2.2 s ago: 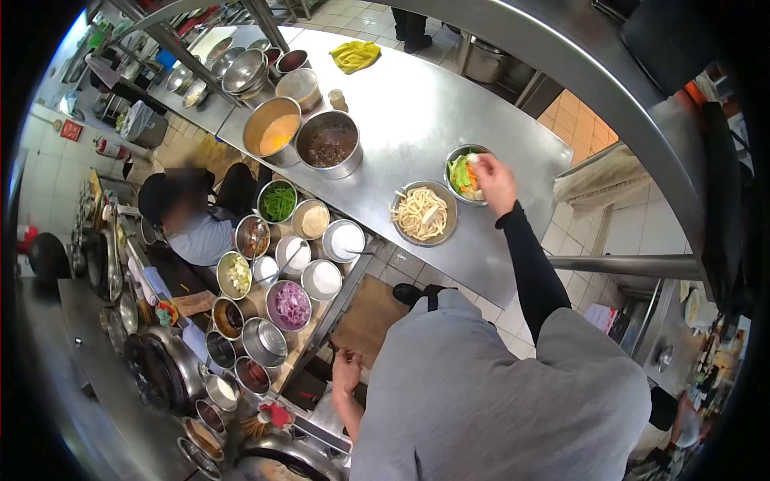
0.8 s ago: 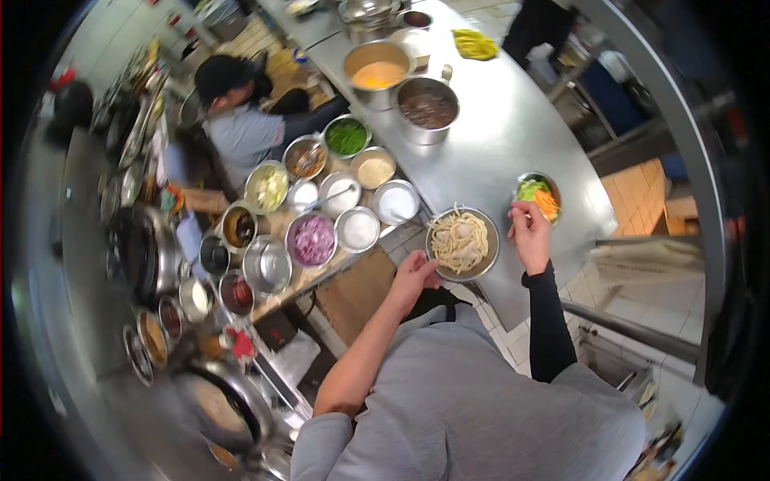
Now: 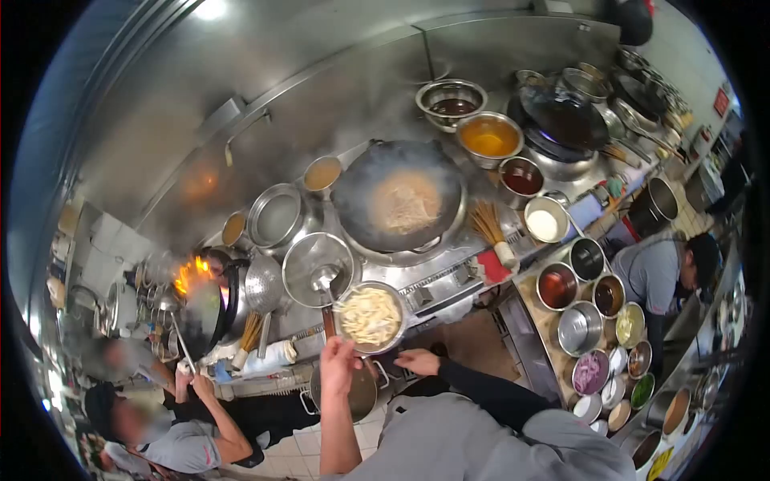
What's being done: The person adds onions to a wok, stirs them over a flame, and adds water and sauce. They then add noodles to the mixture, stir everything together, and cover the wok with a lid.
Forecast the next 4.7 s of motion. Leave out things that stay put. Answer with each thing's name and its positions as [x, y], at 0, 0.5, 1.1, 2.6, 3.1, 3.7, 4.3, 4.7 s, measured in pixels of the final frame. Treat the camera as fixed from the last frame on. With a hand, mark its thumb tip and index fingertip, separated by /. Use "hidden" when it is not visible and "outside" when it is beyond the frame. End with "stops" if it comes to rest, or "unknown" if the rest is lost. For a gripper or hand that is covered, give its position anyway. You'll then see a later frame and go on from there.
small steel bowl: [371, 317] [276, 305] [322, 240] [328, 241] [307, 292] [265, 251] [391, 304] [543, 386]
thick white noodles: [369, 316] [279, 309] [325, 249] [399, 203] stops
long steel ladle with wooden grip: [332, 295] [336, 284] [427, 218] [419, 194] [463, 217] [371, 274] [340, 317] [340, 317]
left hand: [351, 337]/[348, 337] [267, 331]/[266, 336] [307, 260]/[305, 264] [317, 256]/[318, 260] [297, 311]/[297, 315] [259, 282]/[261, 285] [363, 317]/[360, 320] [515, 364]/[513, 361]
right hand: [395, 363]/[399, 357] [363, 323]/[368, 326] [458, 265]/[463, 249] [432, 226]/[440, 224] [489, 268]/[493, 249] [397, 320]/[398, 305] [427, 315]/[423, 320] [550, 416]/[550, 422]

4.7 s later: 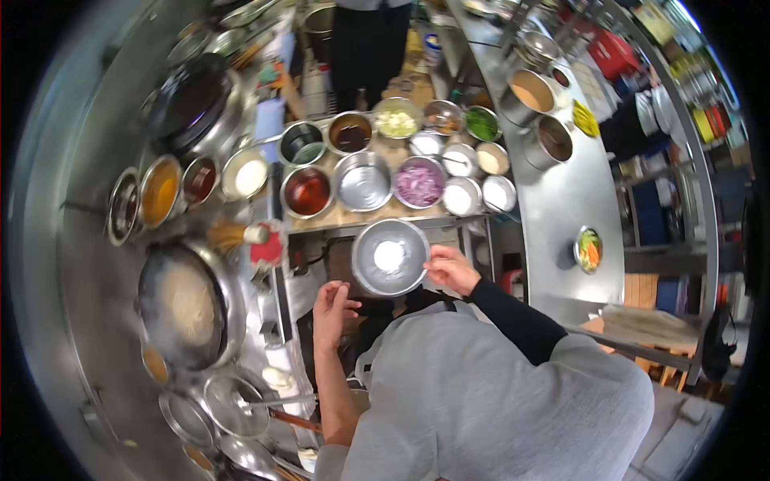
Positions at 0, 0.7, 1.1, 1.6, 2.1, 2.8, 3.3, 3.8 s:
small steel bowl: [390, 257] [557, 210] stops
left hand: [344, 288]/[344, 284] [349, 262]/[350, 269] [315, 262]/[301, 258] [312, 257]/[310, 260] [311, 265]/[308, 264] [315, 255]/[313, 255] stops
right hand: [428, 263]/[435, 263] [520, 228]/[523, 222] [517, 179]/[514, 181] [471, 279]/[470, 273] [473, 306]/[477, 305] [463, 310]/[463, 308] [459, 307]/[460, 305] [454, 312]/[461, 311]

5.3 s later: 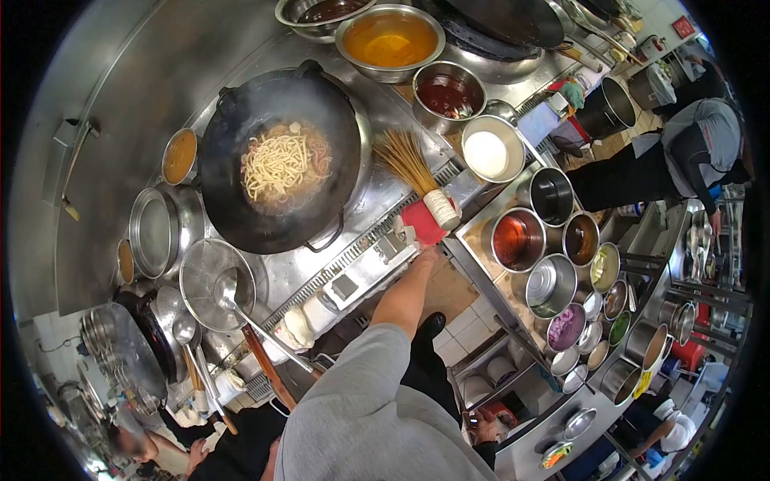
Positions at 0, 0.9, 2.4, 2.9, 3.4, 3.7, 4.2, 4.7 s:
round metal wok lid with brass knob: hidden hidden hidden hidden hidden hidden [485, 303] [431, 355]
white towel: hidden hidden [393, 296] [397, 298] [391, 286] [386, 284] [390, 289] [381, 318]
left hand: [432, 245]/[429, 241] [433, 246]/[429, 243] [382, 317]/[390, 311] [390, 305]/[390, 298] [389, 293]/[391, 295] [388, 289]/[391, 297] [390, 299]/[391, 298] [379, 359]/[379, 356]
right hand: [477, 412]/[478, 408] [478, 409]/[478, 407] [391, 297]/[393, 300] [488, 326]/[492, 316] [511, 311]/[516, 310] [510, 308]/[515, 309] [507, 309]/[508, 313] [456, 373]/[466, 358]

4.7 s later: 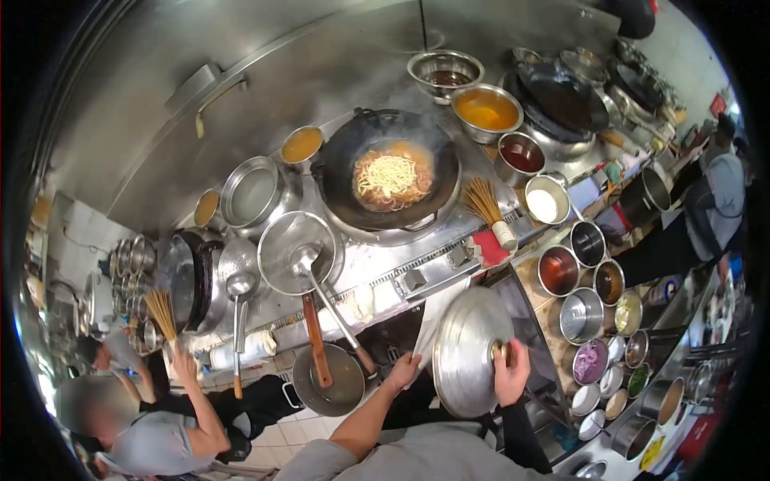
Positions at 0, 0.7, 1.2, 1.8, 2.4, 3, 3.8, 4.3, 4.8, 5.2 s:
round metal wok lid with brass knob: [473, 351] [383, 168] [384, 176] stops
white towel: [433, 320] [440, 320] [440, 319] [436, 320] [442, 315] [449, 311] [444, 328] [455, 310] [455, 299] hidden
left hand: [420, 356]/[419, 358] [421, 358]/[420, 361] [420, 356]/[418, 361] [420, 355]/[420, 358] [443, 331]/[443, 335] [425, 312]/[435, 329] [443, 349]/[448, 354] [422, 405]/[424, 408] [475, 456]/[477, 458] [478, 449]/[478, 447]
right hand: [498, 354]/[509, 341] [378, 154]/[376, 139] [413, 226]/[416, 225] [436, 271]/[434, 269] [438, 313]/[436, 319] [447, 322]/[449, 323] [444, 312]/[433, 320] [451, 312]/[448, 317] [451, 321]/[453, 324] [439, 362]/[442, 361]

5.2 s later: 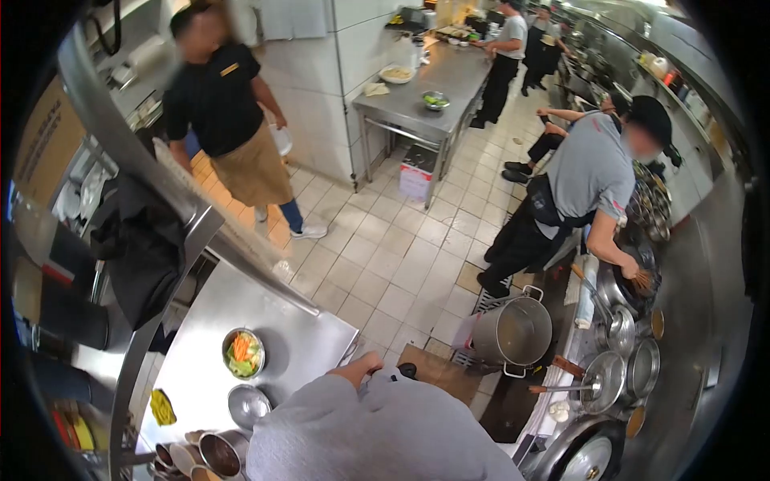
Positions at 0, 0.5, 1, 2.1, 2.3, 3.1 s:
left hand: [370, 371]/[370, 371] [377, 345]/[373, 344] [370, 326]/[366, 321] [376, 322]/[369, 318] stops
right hand: [476, 420]/[473, 421] [478, 410]/[477, 411] [473, 408]/[469, 407] [457, 433]/[453, 436] stops

